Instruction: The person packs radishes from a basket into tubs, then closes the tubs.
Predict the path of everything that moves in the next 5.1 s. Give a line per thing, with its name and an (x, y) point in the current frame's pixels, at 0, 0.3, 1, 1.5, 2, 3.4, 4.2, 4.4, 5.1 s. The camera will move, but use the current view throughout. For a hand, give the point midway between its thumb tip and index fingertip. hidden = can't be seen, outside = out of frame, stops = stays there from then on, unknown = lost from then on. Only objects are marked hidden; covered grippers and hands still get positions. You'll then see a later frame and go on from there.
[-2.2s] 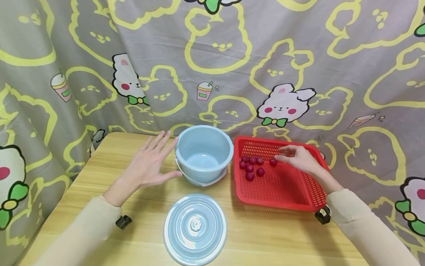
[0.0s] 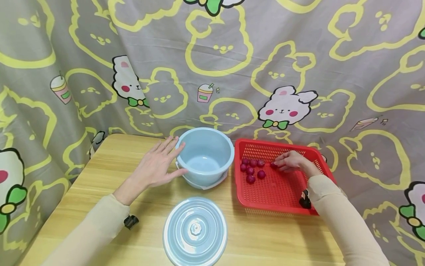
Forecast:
small red radish: (274, 165) (271, 165) (269, 165) (271, 161) (271, 156) (241, 140) (218, 139) (212, 140) (201, 146)
right hand: (276, 163) (276, 164) (271, 166) (273, 162) (271, 153) (244, 142) (220, 140) (213, 141) (201, 148)

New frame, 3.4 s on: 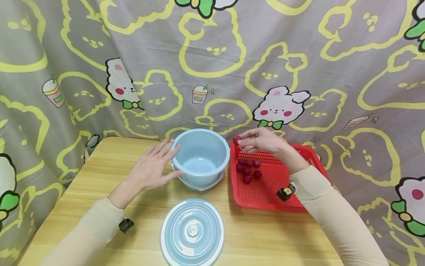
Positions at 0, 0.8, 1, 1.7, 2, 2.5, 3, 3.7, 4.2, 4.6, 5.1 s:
small red radish: (236, 140) (213, 140) (207, 141) (197, 148) (194, 151) (187, 169) hidden hidden hidden hidden hidden
right hand: (239, 142) (215, 141) (209, 142) (197, 149) (194, 152) (194, 152) (197, 150) (214, 146) (235, 145) (248, 144) (259, 147)

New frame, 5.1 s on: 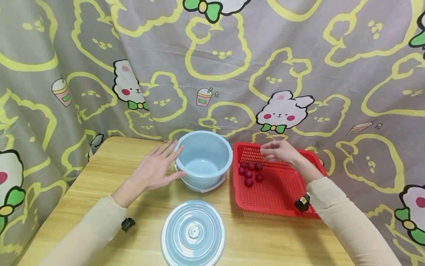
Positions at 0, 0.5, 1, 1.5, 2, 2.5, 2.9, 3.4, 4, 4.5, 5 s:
small red radish: (259, 167) (259, 167) (259, 167) (259, 167) (259, 167) (258, 169) (257, 170) (258, 169) (261, 161) (261, 157) (257, 153)
right hand: (262, 150) (267, 155) (266, 159) (264, 164) (262, 166) (260, 169) (258, 170) (259, 168) (262, 161) (262, 157) (259, 152)

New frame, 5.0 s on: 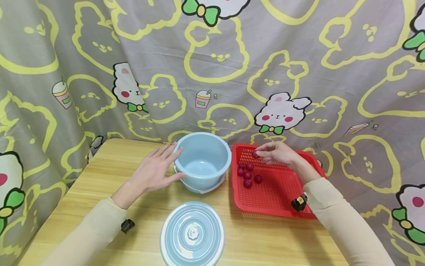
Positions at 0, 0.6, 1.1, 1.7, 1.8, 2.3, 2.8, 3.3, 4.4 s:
small red radish: (256, 154) (249, 148) (239, 141) (224, 144) (222, 145) (210, 149) (202, 154) (198, 157) (196, 161)
right hand: (258, 153) (251, 146) (241, 140) (225, 143) (223, 143) (211, 149) (202, 153) (198, 157) (206, 151)

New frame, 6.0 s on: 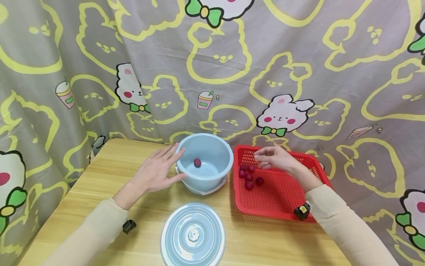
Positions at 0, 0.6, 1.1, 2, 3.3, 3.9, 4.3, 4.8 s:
small red radish: (260, 181) (260, 181) (260, 181) (260, 181) (260, 179) (260, 169) (256, 160) (245, 152)
right hand: (256, 159) (261, 163) (260, 167) (260, 175) (259, 177) (260, 167) (256, 158) (246, 151)

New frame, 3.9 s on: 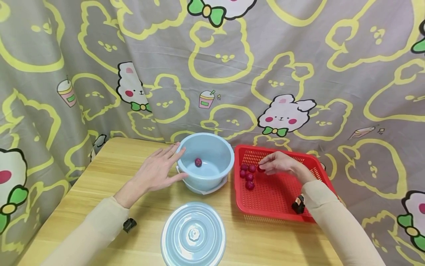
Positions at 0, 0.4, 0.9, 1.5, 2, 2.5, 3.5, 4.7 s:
small red radish: (261, 169) (257, 160) (246, 152) (227, 151) (215, 155) (208, 158) (207, 165) (207, 165)
right hand: (261, 167) (257, 158) (247, 151) (227, 150) (214, 154) (207, 156) (215, 153) (251, 149)

